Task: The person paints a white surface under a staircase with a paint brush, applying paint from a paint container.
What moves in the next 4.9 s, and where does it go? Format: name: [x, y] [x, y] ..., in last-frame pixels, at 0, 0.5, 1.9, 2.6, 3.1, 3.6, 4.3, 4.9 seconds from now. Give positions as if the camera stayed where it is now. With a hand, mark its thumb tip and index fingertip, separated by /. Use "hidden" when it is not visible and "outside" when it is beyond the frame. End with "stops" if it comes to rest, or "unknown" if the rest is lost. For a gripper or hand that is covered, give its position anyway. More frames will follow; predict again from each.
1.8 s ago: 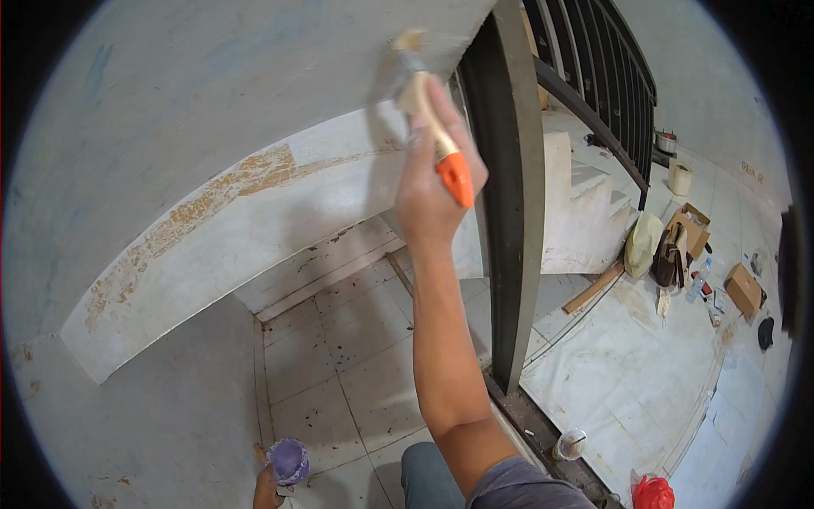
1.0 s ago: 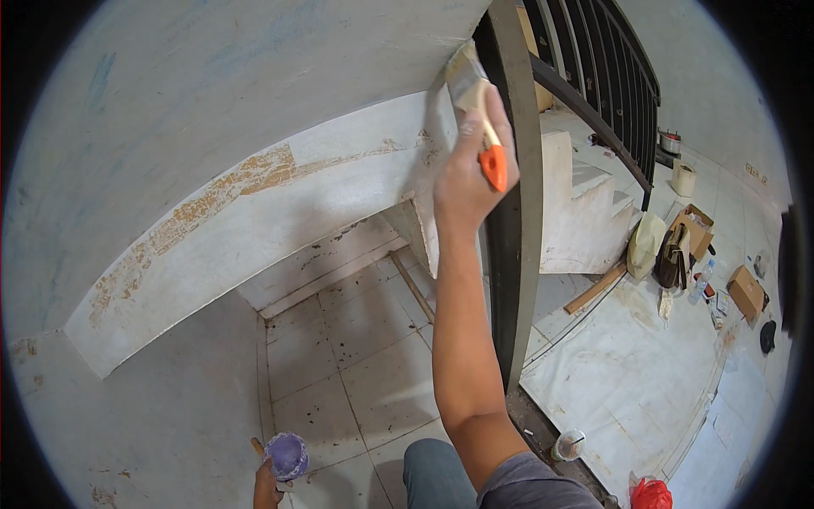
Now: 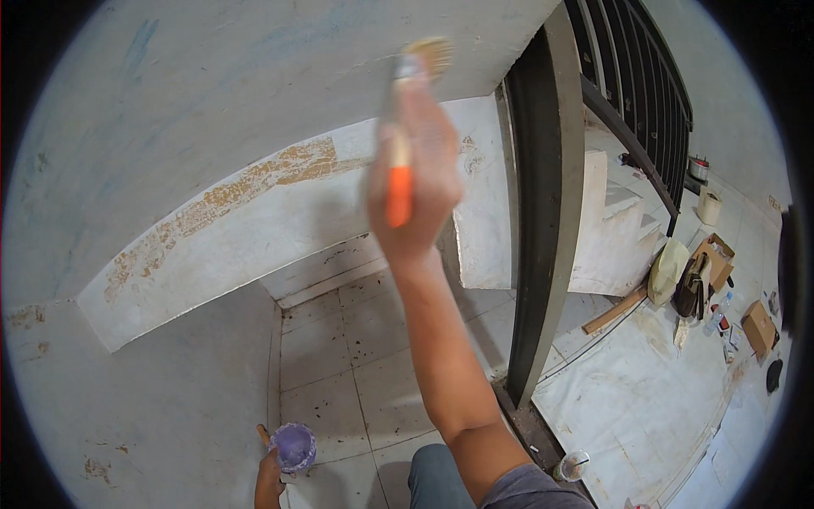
paint brush with orange-tipped handle: [404, 130] [371, 142] [391, 149] [292, 210] [344, 160] [357, 152] [257, 224] [380, 158]
small purple paint container: [293, 449] [292, 450] [301, 467] [306, 463] [309, 465] [306, 463] [311, 460] [313, 459]
left hand: [274, 446]/[286, 449] [272, 449]/[285, 450] [281, 467]/[293, 469] [285, 466]/[295, 465] [291, 466]/[302, 467] stops
right hand: [396, 132]/[417, 87] [359, 138]/[364, 104] [390, 147]/[413, 116] [303, 197]/[286, 170] [341, 156]/[366, 115] [358, 152]/[376, 119] [257, 229]/[243, 191] [364, 159]/[384, 113]

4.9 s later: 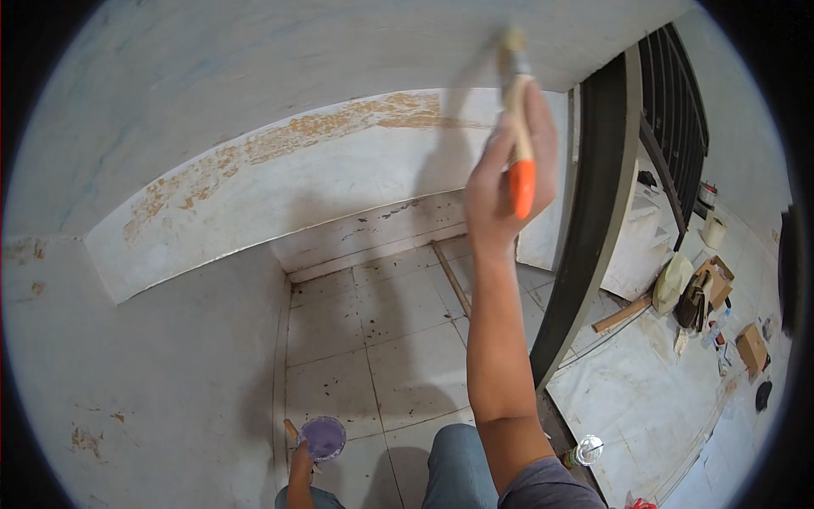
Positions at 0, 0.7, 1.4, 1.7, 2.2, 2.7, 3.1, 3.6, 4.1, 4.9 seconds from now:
paint brush with orange-tipped handle: [519, 121] [313, 142] [342, 163] [345, 171] [371, 167] [247, 202] [280, 188] [292, 153] [258, 181] [356, 142]
right hand: [503, 119]/[532, 87] [313, 145]/[324, 105] [343, 167]/[326, 138] [350, 174]/[332, 145] [335, 176]/[325, 154] [246, 228]/[232, 215] [285, 198]/[274, 192] [299, 161]/[278, 152] [253, 187]/[256, 161] [346, 151]/[345, 126]

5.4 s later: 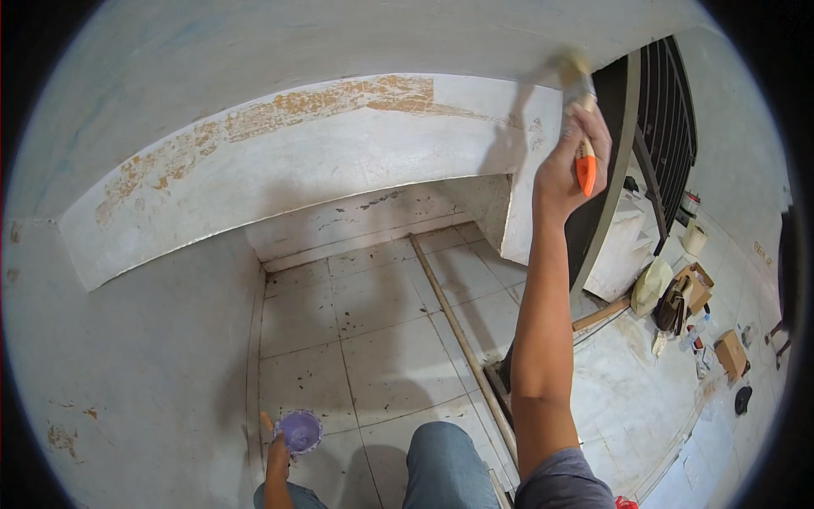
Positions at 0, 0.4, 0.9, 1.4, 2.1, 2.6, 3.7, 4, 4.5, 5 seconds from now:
paint brush with orange-tipped handle: [584, 122] [393, 128] [596, 126] [558, 94] [615, 125] [606, 170] [576, 161] [570, 148] [580, 120] [544, 188]
small purple paint container: [299, 433] [306, 430] [306, 428] [308, 430] [309, 431] [309, 430] [314, 428] stops
left hand: [279, 432]/[288, 435] [286, 429]/[293, 434] [289, 429]/[295, 434] [289, 429]/[296, 433] [290, 430]/[298, 436] [289, 426]/[299, 435] [292, 426]/[301, 431] [295, 420]/[304, 428] stops
right hand: [576, 121]/[574, 109] [382, 136]/[371, 119] [583, 120]/[586, 104] [553, 98]/[552, 86] [598, 124]/[601, 110] [604, 174]/[613, 156] [582, 158]/[581, 148] [568, 152]/[572, 138] [576, 119]/[580, 109] [541, 199]/[538, 178]

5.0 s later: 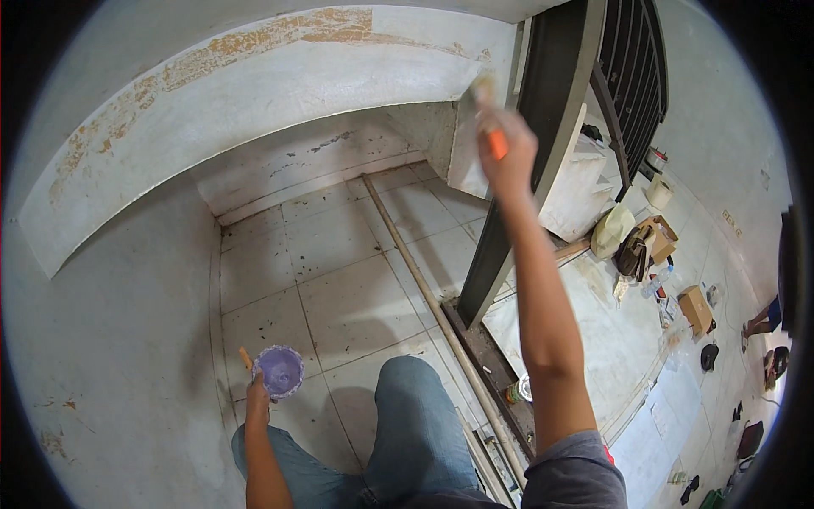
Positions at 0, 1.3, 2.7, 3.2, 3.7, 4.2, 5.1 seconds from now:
paint brush with orange-tipped handle: [491, 117] [417, 271] [309, 350] [325, 336] [331, 304] [167, 142] [105, 109]
small purple paint container: [279, 372] [294, 329] [301, 367] [299, 373] [290, 375] [278, 372] [279, 375]
left hand: [258, 369]/[269, 374] [253, 333]/[266, 329] [260, 365]/[269, 354] [266, 373]/[266, 369] [265, 379]/[266, 378] [253, 380]/[257, 380] [252, 385]/[263, 383]
right hand: [488, 128]/[484, 107] [429, 271]/[422, 255] [299, 355]/[301, 350] [319, 332]/[317, 328] [328, 309]/[323, 301] [188, 163]/[141, 147] [109, 120]/[92, 120]

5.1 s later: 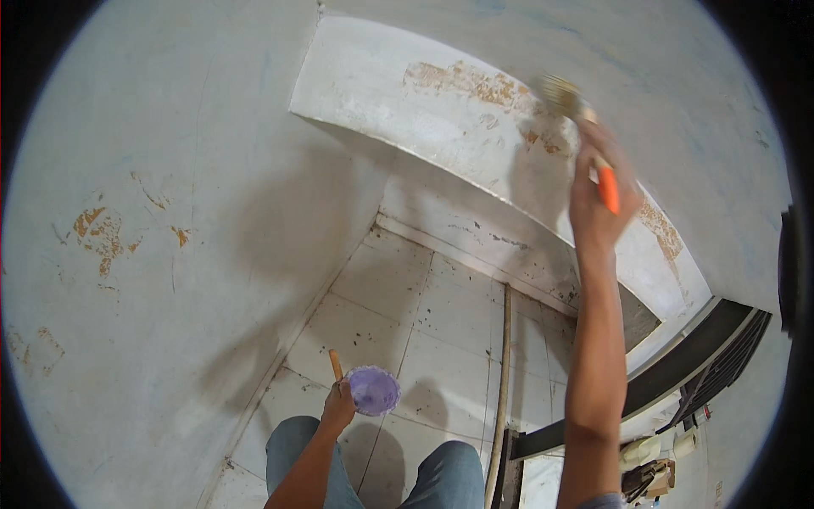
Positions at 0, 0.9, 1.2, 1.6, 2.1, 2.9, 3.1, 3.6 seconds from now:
paint brush with orange-tipped handle: [591, 140] [650, 218] [520, 122] [618, 178] [469, 90] [472, 90] [589, 147] [478, 108]
right hand: [577, 144]/[574, 125] [644, 212]/[650, 196] [514, 120]/[514, 102] [610, 181]/[615, 166] [459, 100]/[451, 80] [459, 92]/[457, 79] [573, 143]/[580, 129] [481, 111]/[485, 98]

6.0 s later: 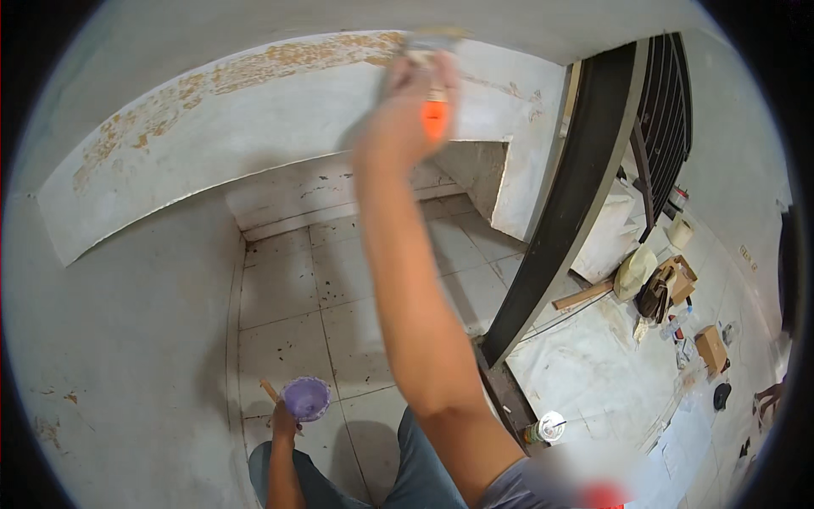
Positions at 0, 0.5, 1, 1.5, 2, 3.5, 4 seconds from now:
paint brush with orange-tipped handle: [435, 79] [581, 108] [533, 221] [557, 207] [551, 173] [121, 200] hidden
small purple paint container: [305, 400] [313, 399] [310, 399] [310, 398] [315, 395] [322, 389] [306, 390]
left hand: [278, 398]/[293, 402] [285, 396]/[298, 402] [283, 397]/[296, 402] [283, 395]/[296, 402] [288, 391]/[302, 399] [300, 396]/[304, 396] [281, 396]/[293, 399]
right hand: [434, 72]/[445, 60] [574, 107]/[576, 92] [534, 226]/[528, 221] [560, 196]/[551, 189] [561, 166]/[550, 161] [125, 208]/[109, 202] unknown

